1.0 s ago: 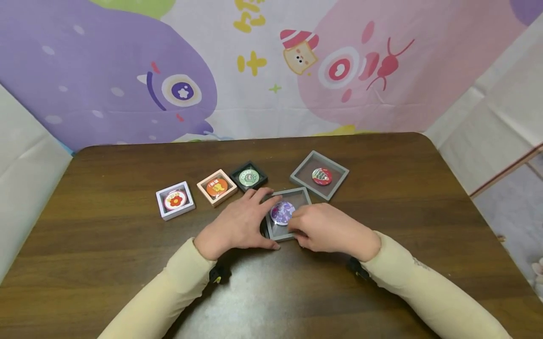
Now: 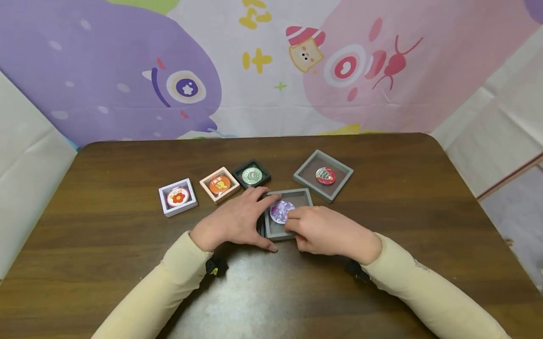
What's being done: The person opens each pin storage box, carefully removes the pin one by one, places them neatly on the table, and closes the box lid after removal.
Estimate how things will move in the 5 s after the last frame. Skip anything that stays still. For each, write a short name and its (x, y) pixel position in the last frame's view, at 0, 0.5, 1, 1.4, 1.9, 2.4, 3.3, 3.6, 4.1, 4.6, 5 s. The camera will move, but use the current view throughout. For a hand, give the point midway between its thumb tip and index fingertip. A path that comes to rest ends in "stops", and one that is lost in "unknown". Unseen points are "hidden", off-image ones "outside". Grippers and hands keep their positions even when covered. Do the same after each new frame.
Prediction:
left hand: (275, 217) (276, 209) (278, 212) (280, 212) (280, 211) (278, 215) (275, 205) (274, 197) (272, 192) (275, 193) (276, 196)
right hand: (291, 230) (291, 225) (292, 229) (296, 228) (294, 225) (294, 221) (296, 203) (289, 212) (283, 220) stops

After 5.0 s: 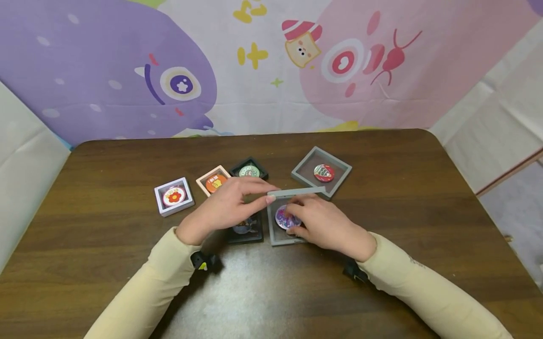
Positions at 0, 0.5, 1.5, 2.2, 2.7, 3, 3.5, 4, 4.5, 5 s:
gray square display box: (294, 216) (293, 216) (294, 212) (294, 211) (294, 212) (294, 213) (294, 213) (294, 214) (294, 215) (296, 203)
purple illustrated pin: (288, 218) (287, 231) (274, 298) stops
small black display box: (245, 228) (245, 228) hidden hidden hidden hidden hidden (248, 225) (252, 225) (275, 218)
small blue pin: (243, 226) (243, 226) hidden hidden hidden hidden hidden (245, 223) (248, 223) (273, 216)
left hand: (274, 194) (273, 195) (272, 229) (274, 228) (274, 210) (273, 210) (274, 213) (254, 221) (249, 223) (272, 210)
right hand: (284, 222) (283, 233) (273, 295) (273, 268) (300, 215) (300, 215) (299, 215) (299, 216) (299, 215) (295, 211)

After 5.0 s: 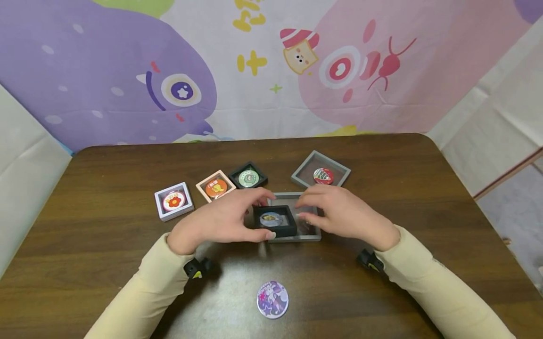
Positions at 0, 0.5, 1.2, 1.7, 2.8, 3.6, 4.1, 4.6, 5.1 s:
small black display box: (274, 221) (281, 222) (283, 221) (284, 220) (282, 223) (285, 222) (255, 229) (242, 229) (242, 228)
small blue pin: (272, 219) (280, 220) (282, 218) (283, 218) (282, 221) (283, 218) (253, 223) (239, 229) (239, 229)
left hand: (271, 213) (279, 215) (281, 215) (281, 217) (282, 220) (282, 221) (255, 228) (239, 227) (226, 220)
right hand: (294, 214) (286, 231) (293, 230) (293, 231) (292, 234) (291, 228) (262, 231) (244, 223) (242, 219)

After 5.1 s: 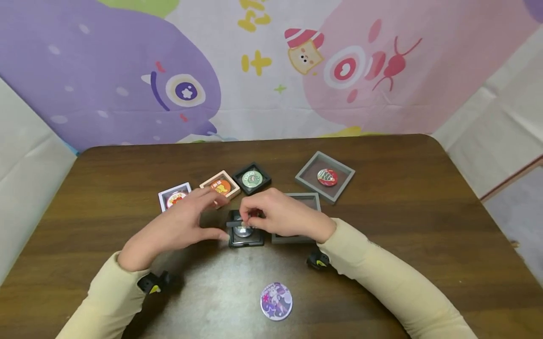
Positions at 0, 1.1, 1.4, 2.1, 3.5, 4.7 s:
small blue pin: (243, 229) (247, 226) (246, 225) (256, 256) (248, 272) (250, 272)
left hand: (229, 221) (248, 247) (247, 244) (245, 250) (241, 281) (247, 219)
right hand: (245, 220) (248, 211) (248, 212) (250, 210) (251, 231) (291, 183)

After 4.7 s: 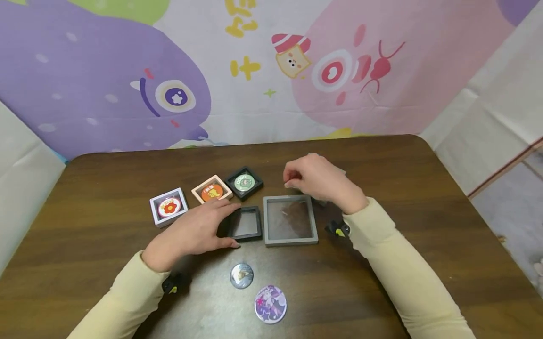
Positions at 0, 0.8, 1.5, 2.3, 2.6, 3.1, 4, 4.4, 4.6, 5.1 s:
gray square display box: (322, 184) (311, 171) (271, 213) (271, 212) (270, 211) (268, 210) (261, 197) (264, 198) (268, 204) (263, 197)
red Christmas tree pin: hidden hidden (270, 214) (267, 211) (265, 208) (268, 205) (267, 193) (268, 197) (272, 202) (272, 199)
left hand: (239, 222) (239, 223) (254, 204) (257, 209) (257, 209) (254, 208) (244, 198) (246, 200) (248, 204) (246, 200)
right hand: (283, 186) (302, 181) (270, 227) (272, 225) (276, 223) (268, 217) (275, 185) (266, 198) (264, 205) (266, 204)

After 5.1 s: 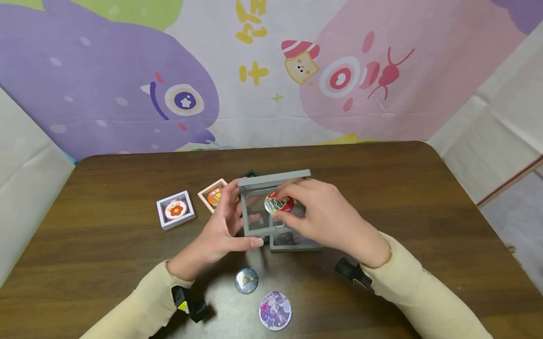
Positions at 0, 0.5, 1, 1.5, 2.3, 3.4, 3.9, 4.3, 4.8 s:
gray square display box: (274, 202) (268, 198) (267, 200) (274, 209) (280, 220) (332, 189) (337, 186) stops
red Christmas tree pin: (279, 203) (301, 215) (287, 272) (289, 273) stops
peach box with orange pin: (214, 195) (214, 195) (214, 195) (214, 195) (214, 195) (219, 195) (240, 191) (263, 208) (288, 244)
left hand: (253, 204) (247, 204) (243, 208) (248, 215) (255, 227) (213, 194) (230, 187) (252, 202) (277, 232)
right hand: (273, 208) (298, 223) (287, 276) (289, 279) (301, 242) (337, 206) (341, 203) (338, 203) (292, 253)

